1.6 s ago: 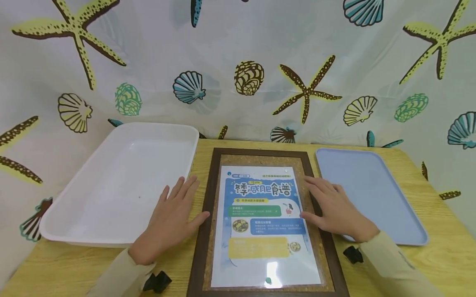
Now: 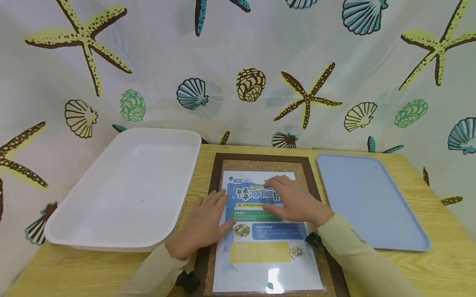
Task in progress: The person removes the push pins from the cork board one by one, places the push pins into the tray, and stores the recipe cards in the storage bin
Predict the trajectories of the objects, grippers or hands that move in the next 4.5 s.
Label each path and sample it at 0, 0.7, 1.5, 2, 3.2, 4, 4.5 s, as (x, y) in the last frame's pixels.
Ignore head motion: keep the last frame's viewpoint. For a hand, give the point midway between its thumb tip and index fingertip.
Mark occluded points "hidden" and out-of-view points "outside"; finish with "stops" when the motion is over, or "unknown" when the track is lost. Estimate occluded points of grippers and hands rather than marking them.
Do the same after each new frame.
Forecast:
right hand: (249, 192) (236, 188) (225, 180) (222, 176) stops

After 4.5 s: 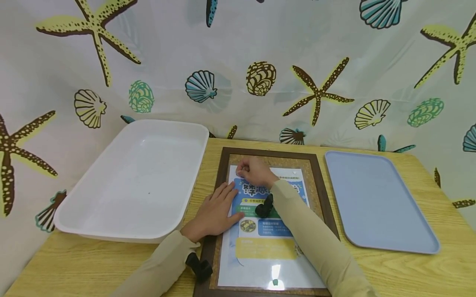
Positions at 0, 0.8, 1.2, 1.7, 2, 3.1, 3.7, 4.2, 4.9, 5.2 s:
teal push pin: hidden hidden hidden (239, 174) (239, 174) (252, 180) (265, 182) (280, 183) (305, 186) (319, 184)
right hand: (226, 170) (226, 171) (226, 172) (227, 171) (228, 171) (238, 176) (251, 177) (264, 178) (286, 180) (300, 179)

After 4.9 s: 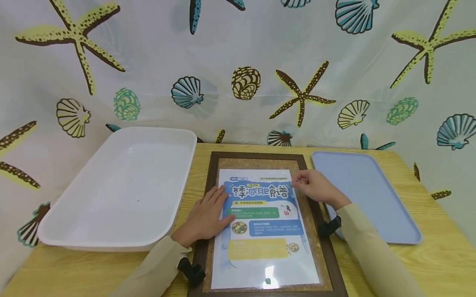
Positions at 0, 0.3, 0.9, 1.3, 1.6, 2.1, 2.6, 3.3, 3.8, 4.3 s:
teal push pin: (293, 186) (306, 184) (325, 184) (335, 183) (336, 184) (332, 183) (332, 184) hidden hidden hidden
right hand: (275, 181) (288, 179) (305, 178) (314, 178) (315, 177) (309, 176) (306, 174) (297, 173) (286, 173) (277, 171)

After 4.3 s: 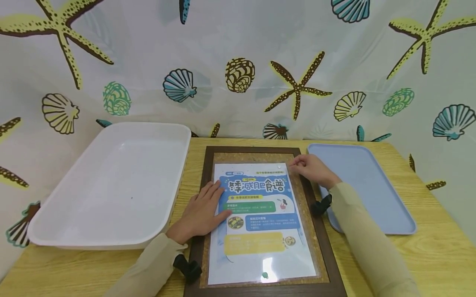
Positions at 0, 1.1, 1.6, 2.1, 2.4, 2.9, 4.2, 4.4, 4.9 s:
right hand: (273, 166) (264, 165) stops

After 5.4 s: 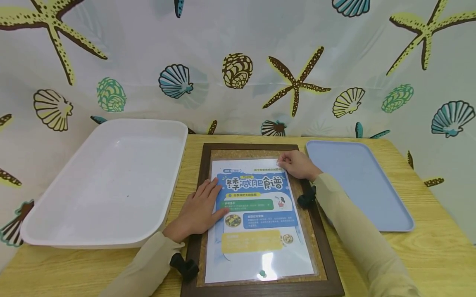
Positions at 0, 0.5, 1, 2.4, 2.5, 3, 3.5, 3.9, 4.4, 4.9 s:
white push pin: (278, 162) (278, 162) (279, 162) (278, 167) (278, 167) (279, 166) (285, 166) (291, 169) (302, 168) (316, 170)
right hand: (263, 163) (263, 162) (264, 162) (262, 168) (262, 168) (263, 167) (269, 165) (274, 166) (284, 167) (297, 167)

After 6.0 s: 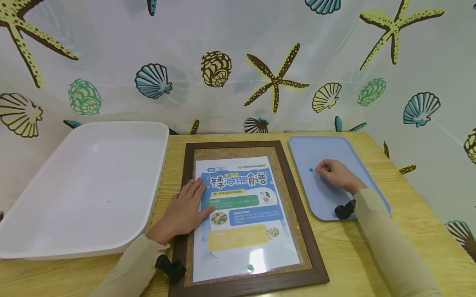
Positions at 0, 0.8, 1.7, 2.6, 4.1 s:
right hand: (297, 169) (288, 173) (268, 190) (251, 214) (240, 251)

